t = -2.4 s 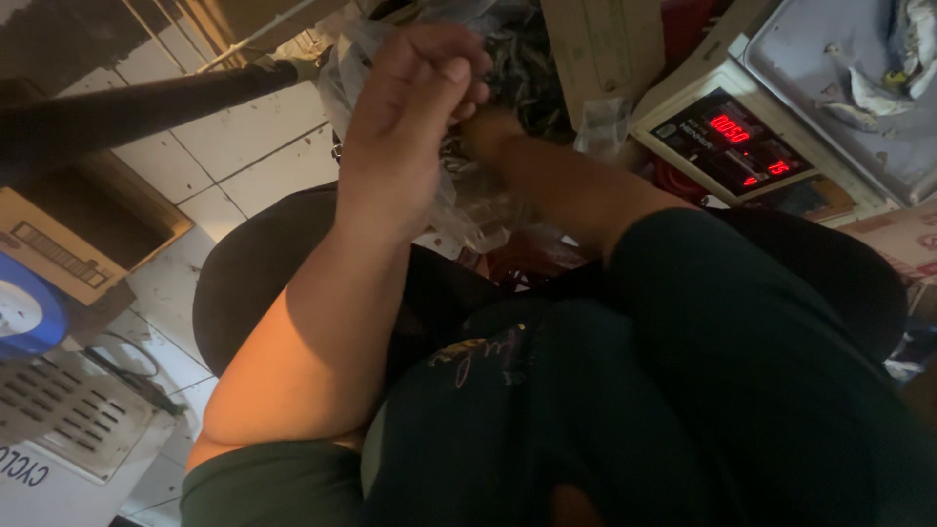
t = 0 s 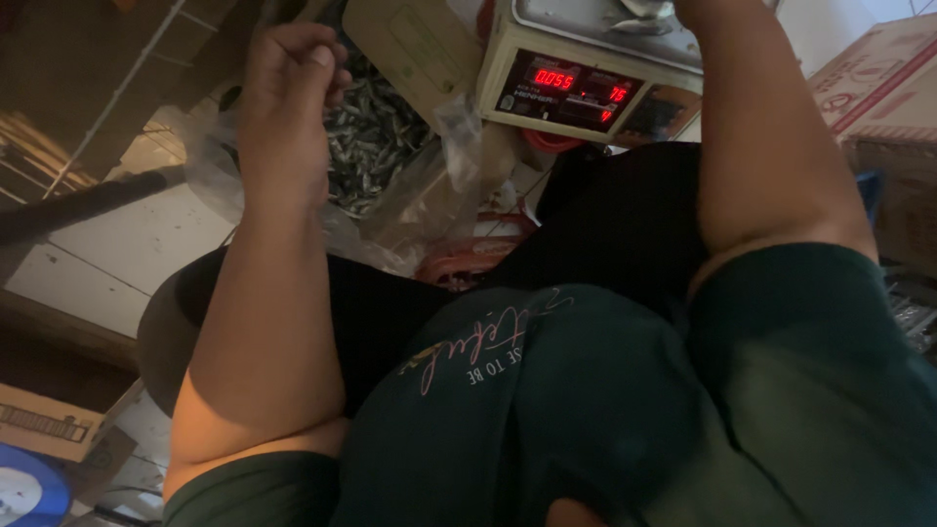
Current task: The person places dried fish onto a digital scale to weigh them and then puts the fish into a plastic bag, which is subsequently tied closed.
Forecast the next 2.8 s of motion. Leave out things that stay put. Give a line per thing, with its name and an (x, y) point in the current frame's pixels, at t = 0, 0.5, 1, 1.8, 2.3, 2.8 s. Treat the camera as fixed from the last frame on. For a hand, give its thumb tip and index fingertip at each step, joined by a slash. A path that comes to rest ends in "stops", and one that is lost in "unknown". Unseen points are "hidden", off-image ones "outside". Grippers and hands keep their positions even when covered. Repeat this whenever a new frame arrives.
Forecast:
left hand: (321, 57)/(327, 41) (319, 58)/(326, 40) (282, 46)/(285, 32) (231, 70)/(234, 60) (235, 74)/(243, 65) (242, 60)/(254, 55)

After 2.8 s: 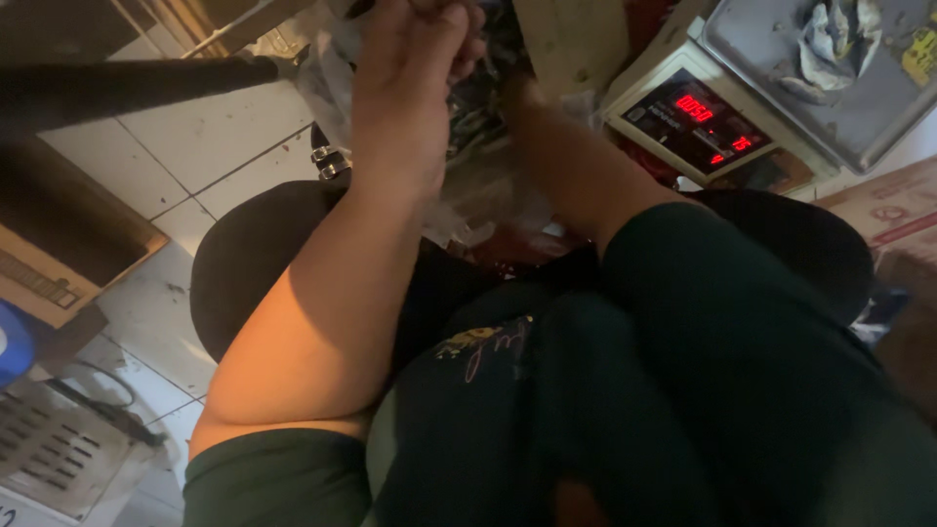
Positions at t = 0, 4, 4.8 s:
left hand: (450, 16)/(462, 15) (585, 61)/(583, 34) (533, 33)/(533, 30)
right hand: (492, 101)/(495, 87) (732, 107)/(739, 99) (436, 93)/(435, 81)

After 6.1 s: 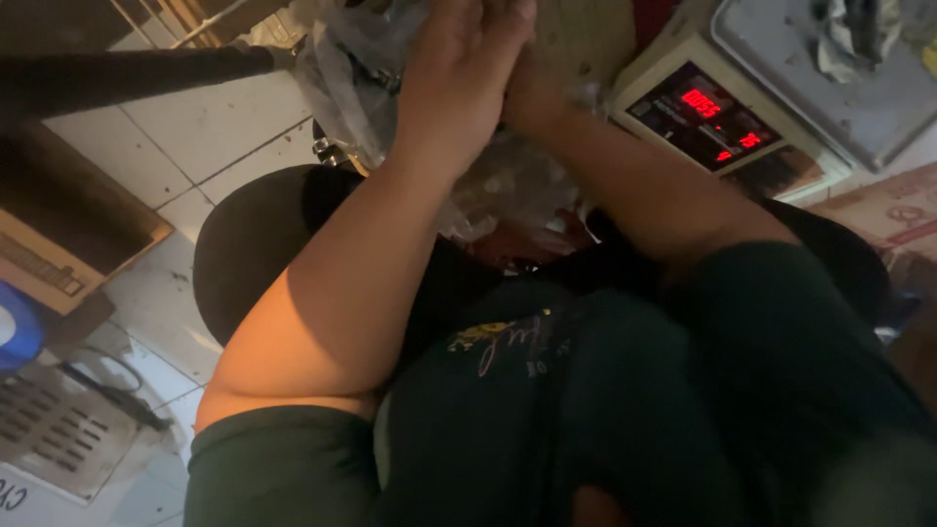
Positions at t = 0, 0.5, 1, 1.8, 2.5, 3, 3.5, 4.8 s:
small clear plastic bag: hidden hidden hidden hidden (805, 447) (833, 489) outside (785, 3)
small silvery dried fish: hidden (875, 75) (871, 68) (863, 56) stops
left hand: (519, 16)/(522, 4) (572, 25)/(579, 3) (588, 34)/(599, 16) (596, 51)/(600, 34) (913, 369)/(928, 366) (890, 492)/(924, 502) (894, 501)/outside (614, 25)/outside
right hand: (474, 89)/(478, 71) (889, 92)/(890, 95) unknown

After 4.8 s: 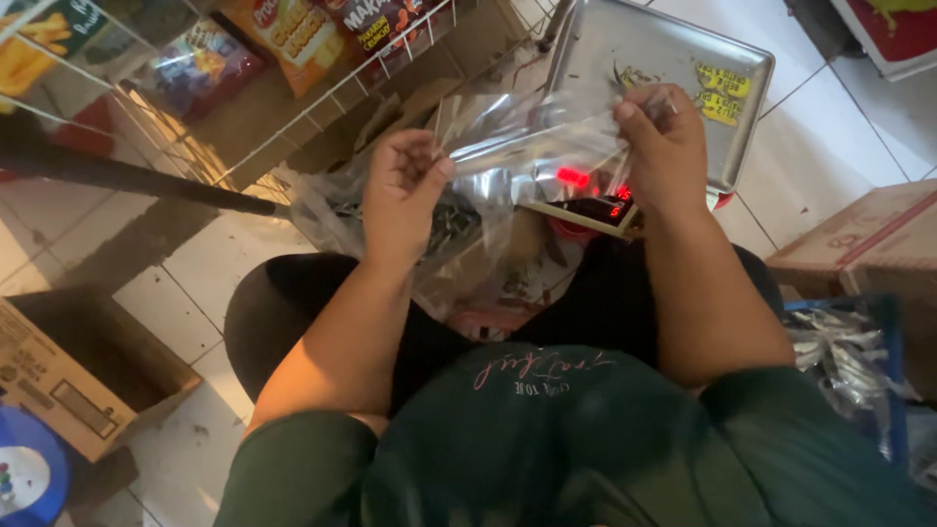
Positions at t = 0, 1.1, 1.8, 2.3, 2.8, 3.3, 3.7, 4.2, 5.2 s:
small clear plastic bag: (530, 135) (534, 151) (511, 198) (508, 208) (504, 200) (498, 203) (500, 205) (490, 196) (498, 197)
silvery dried fish: hidden hidden (647, 120) (647, 120) (647, 120) (647, 120) (647, 120) (639, 117) (558, 148)
left hand: (448, 163)/(429, 136) (464, 172)/(451, 139) (501, 188)/(496, 183) (490, 187)/(492, 180) (490, 181)/(495, 179) (479, 181)/(488, 182) (499, 193)/(502, 194) (467, 168)/(474, 173) (478, 166)/(489, 166)
right hand: (624, 111)/(632, 102) (606, 128)/(618, 116) (531, 187)/(544, 169) (535, 197)/(524, 163) (518, 190)/(514, 154) (521, 198)/(520, 162) (506, 218)/(514, 209) (631, 113)/(629, 108) (602, 122)/(604, 121)

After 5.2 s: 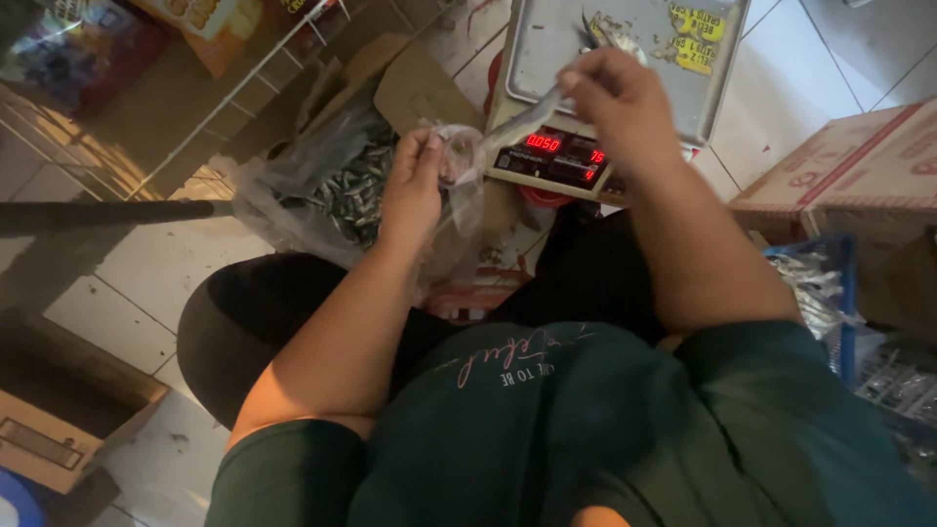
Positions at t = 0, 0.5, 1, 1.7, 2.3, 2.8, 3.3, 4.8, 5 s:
small clear plastic bag: (460, 173) (459, 170) (465, 175) (471, 174) (475, 161) (470, 166) (474, 170) (487, 170) (475, 170)
silvery dried fish: (524, 122) (472, 165) (476, 171) hidden hidden hidden hidden hidden hidden
silvery dried fish: (627, 44) (627, 44) (628, 58) (506, 151) (496, 152) hidden hidden hidden hidden
silvery dried fish: (606, 61) (606, 61) (606, 61) (606, 61) (602, 52) (533, 105) (497, 146) hidden hidden
silvery dried fish: hidden (628, 49) (628, 49) (628, 49) (628, 49) (628, 49) (628, 49) (515, 143) (494, 147)
left hand: (435, 139)/(447, 138) (445, 149)/(451, 145) (448, 145)/(457, 146) (468, 152)/(474, 140) (457, 147)/(464, 132) (457, 147)/(462, 128) (464, 156)/(466, 136) (485, 171)/(479, 139) (467, 160)/(462, 134)
right hand: (569, 82)/(571, 81) (486, 163)/(489, 143) (636, 75)/(642, 64) (526, 152)/(536, 132) (599, 60)/(610, 34) (556, 83)/(566, 71) (493, 155)/(488, 135) (495, 153)/(505, 136) (510, 131)/(509, 121)

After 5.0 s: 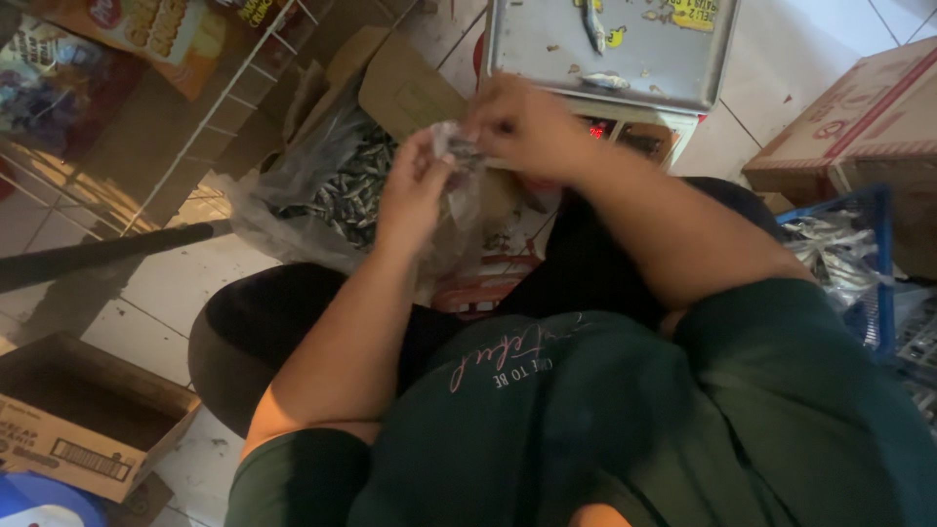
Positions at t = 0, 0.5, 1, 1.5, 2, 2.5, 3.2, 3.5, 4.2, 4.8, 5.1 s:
small clear plastic bag: (460, 168) (456, 177) (455, 171) (454, 167) (451, 171) (465, 176) (461, 172) (463, 180) (454, 145) (445, 127) (443, 123)
small silvery dried fish: (603, 81) (603, 81) (603, 81) (603, 81) (603, 81) (560, 95) (495, 117) (469, 149) hidden hidden hidden
silvery dried fish: (594, 26) (587, 24) (465, 114) (467, 133) (457, 144) hidden hidden hidden hidden hidden hidden
left hand: (451, 159)/(444, 132) (434, 148)/(441, 147) (428, 141)/(435, 136) (439, 149)/(440, 136) (439, 147)/(438, 127) (444, 148)/(452, 149) (442, 143)/(448, 131) (453, 155)/(452, 135) (430, 151)/(394, 116) (458, 172)/(432, 122) (444, 162)/(423, 115)
right hand: (490, 125)/(488, 114) (574, 34)/(588, 14) (479, 131)/(471, 95) (465, 134)/(469, 106) (460, 148)/(454, 124) (557, 79)/(559, 65) (521, 105)/(521, 89) (483, 161)/(478, 144) (478, 136)/(481, 113) (500, 106)/(496, 87) (501, 115)/(492, 97)

